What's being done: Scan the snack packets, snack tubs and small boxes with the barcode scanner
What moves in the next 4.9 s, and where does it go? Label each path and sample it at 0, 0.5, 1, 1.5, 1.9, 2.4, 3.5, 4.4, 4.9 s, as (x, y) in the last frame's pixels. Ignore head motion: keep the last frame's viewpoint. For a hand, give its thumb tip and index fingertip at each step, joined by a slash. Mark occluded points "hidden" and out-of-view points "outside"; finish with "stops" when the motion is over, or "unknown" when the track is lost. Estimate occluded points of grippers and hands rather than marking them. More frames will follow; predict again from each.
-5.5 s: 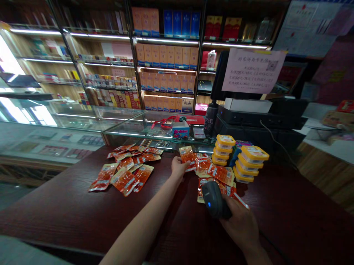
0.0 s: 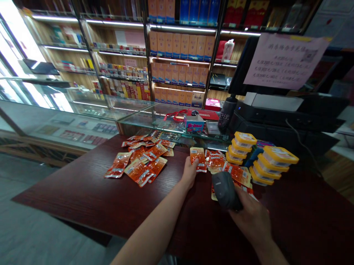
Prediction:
orange snack packet: (198, 159) (172, 143) (127, 152) hidden hidden hidden hidden hidden hidden
orange snack packet: (216, 163) (216, 163) (216, 163) (216, 163) (216, 160) (202, 156) (194, 154) (144, 140) hidden
left hand: (200, 159)/(197, 157) (170, 146)/(168, 141) (140, 153)/(137, 146) (187, 157)/(187, 150) (220, 166)/(210, 162) (206, 158)/(198, 158) (197, 159)/(192, 155) (145, 142)/(141, 139) (157, 148)/(154, 141)
right hand: (232, 201)/(230, 188) (232, 203)/(233, 191) (232, 204)/(233, 192) (234, 203)/(233, 191) (234, 203)/(233, 190) (233, 203)/(232, 190) (225, 199)/(224, 186) (232, 205)/(231, 192) (231, 204)/(231, 192)

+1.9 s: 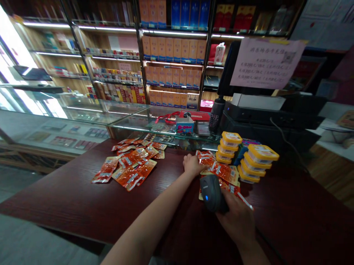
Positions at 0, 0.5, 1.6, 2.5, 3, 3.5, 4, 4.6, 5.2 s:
orange snack packet: (206, 161) (191, 158) (181, 156) (132, 145) hidden hidden hidden hidden hidden
orange snack packet: hidden (205, 163) (205, 163) (205, 163) (205, 163) (205, 163) (202, 160) (186, 155) (185, 155)
left hand: (209, 167)/(200, 163) (194, 160)/(187, 160) (184, 161)/(181, 157) (134, 146)/(130, 143) (146, 152)/(143, 145) (196, 166)/(196, 163) (200, 161)/(195, 162) (186, 163)/(181, 166) (186, 163)/(180, 166)
right hand: (219, 204)/(219, 191) (219, 204)/(218, 191) (210, 199)/(211, 187) (218, 205)/(218, 192) (218, 205)/(217, 192) (219, 203)/(219, 191) (220, 203)/(219, 190) (214, 199)/(214, 186) (209, 199)/(210, 189)

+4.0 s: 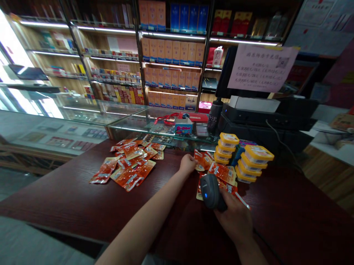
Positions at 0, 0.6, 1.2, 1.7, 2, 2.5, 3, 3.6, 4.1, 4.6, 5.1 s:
dark gray barcode scanner: (212, 192) (211, 187) (211, 187) (208, 199) (209, 198) (208, 200) (209, 198) (209, 197) (209, 195) (209, 186) (208, 198)
orange snack packet: (201, 160) (185, 155) (184, 155) (177, 157) (149, 143) (122, 151) hidden hidden hidden hidden hidden
orange snack packet: hidden (200, 164) (200, 164) (200, 164) (200, 164) (200, 164) (200, 164) (201, 161) (191, 161) stops
left hand: (199, 162)/(193, 162) (185, 163)/(180, 166) (185, 163)/(179, 166) (179, 159)/(176, 163) (153, 145)/(152, 148) (133, 149)/(129, 151) (173, 157)/(173, 156) (200, 171)/(196, 164) (195, 170)/(190, 164) (195, 169)/(192, 163) (193, 169)/(189, 166)
right hand: (218, 202)/(217, 190) (212, 198)/(212, 185) (207, 198)/(209, 188) (217, 208)/(212, 195) (216, 209)/(213, 196) (216, 210)/(213, 196) (216, 208)/(212, 195) (218, 208)/(214, 193) (215, 206)/(212, 191) (204, 196)/(206, 185) (217, 206)/(214, 193)

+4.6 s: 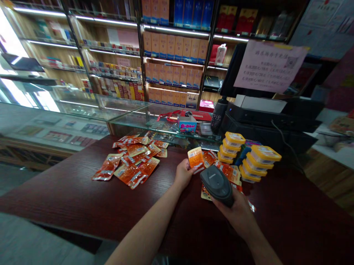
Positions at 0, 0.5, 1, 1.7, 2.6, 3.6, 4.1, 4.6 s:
dark gray barcode scanner: (217, 185) (214, 196) (219, 197) (219, 196) (219, 195) (220, 185) (217, 188) (217, 195)
orange snack packet: (196, 160) (194, 159) (143, 139) hidden hidden hidden hidden hidden
orange snack packet: (210, 158) (210, 158) (210, 158) (210, 158) (207, 158) (189, 153) (189, 153) (178, 150)
left hand: (200, 168)/(196, 162) (197, 167)/(193, 164) (150, 143)/(149, 144) (152, 150)/(152, 145) (206, 164)/(201, 160) (191, 159)/(188, 161) (190, 159)/(187, 161) (179, 154)/(179, 155)
right hand: (213, 195)/(213, 184) (223, 205)/(221, 191) (225, 205)/(224, 193) (224, 205)/(223, 193) (225, 205)/(225, 192) (216, 194)/(217, 186) (220, 199)/(219, 186) (223, 205)/(221, 192)

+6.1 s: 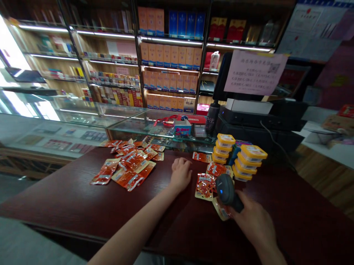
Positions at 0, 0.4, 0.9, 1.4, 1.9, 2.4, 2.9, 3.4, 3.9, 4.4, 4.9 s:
dark gray barcode scanner: (228, 192) (249, 201) (229, 199) (207, 193) (208, 193) (212, 198) (212, 198) (211, 197) (234, 191) (239, 193) (215, 185)
orange snack packet: (220, 170) (220, 171) (186, 160) (180, 166) (180, 166) (174, 160) (132, 147) hidden hidden hidden hidden
orange snack packet: (205, 186) (205, 186) (205, 186) (205, 186) (205, 186) (205, 186) (205, 186) (205, 186) (205, 186) (201, 182) (182, 164)
left hand: (190, 171)/(192, 166) (214, 171)/(207, 170) (179, 156)/(177, 156) (174, 161)/(173, 161) (174, 161)/(173, 161) (166, 158)/(164, 158) (134, 146)/(132, 144) (148, 152)/(145, 147) (189, 176)/(191, 170) (202, 188)/(201, 166) (180, 163)/(175, 159)
right hand: (231, 202)/(231, 194) (251, 211)/(252, 205) (231, 211)/(229, 199) (206, 206)/(204, 194) (210, 204)/(209, 193) (217, 207)/(217, 194) (218, 208)/(217, 195) (218, 206)/(215, 194) (234, 201)/(236, 192) (239, 204)/(241, 195) (216, 196)/(217, 186)

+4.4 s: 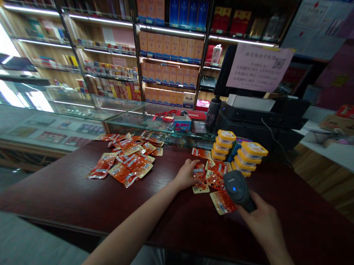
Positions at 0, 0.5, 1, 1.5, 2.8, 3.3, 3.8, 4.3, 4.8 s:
dark gray barcode scanner: (238, 189) (214, 181) (206, 183) (205, 186) (204, 194) stops
orange snack packet: (200, 178) (180, 160) (175, 163) (176, 159) (164, 150) (129, 144) hidden hidden hidden
orange snack packet: (201, 153) (201, 153) (201, 153) (201, 153) (201, 153) (201, 153) (201, 153) (204, 153) (194, 157)
left hand: (201, 184)/(200, 162) (179, 159)/(174, 155) (171, 151)/(175, 155) (171, 152)/(174, 153) (164, 151)/(157, 146) (142, 147)/(136, 142) (155, 147)/(151, 141) (200, 157)/(202, 152) (191, 162)/(189, 157)
right hand: (238, 200)/(239, 192) (215, 192)/(216, 182) (207, 193)/(207, 182) (201, 197)/(202, 186) (210, 202)/(209, 189) (210, 202)/(209, 189) (211, 202)/(209, 189) stops

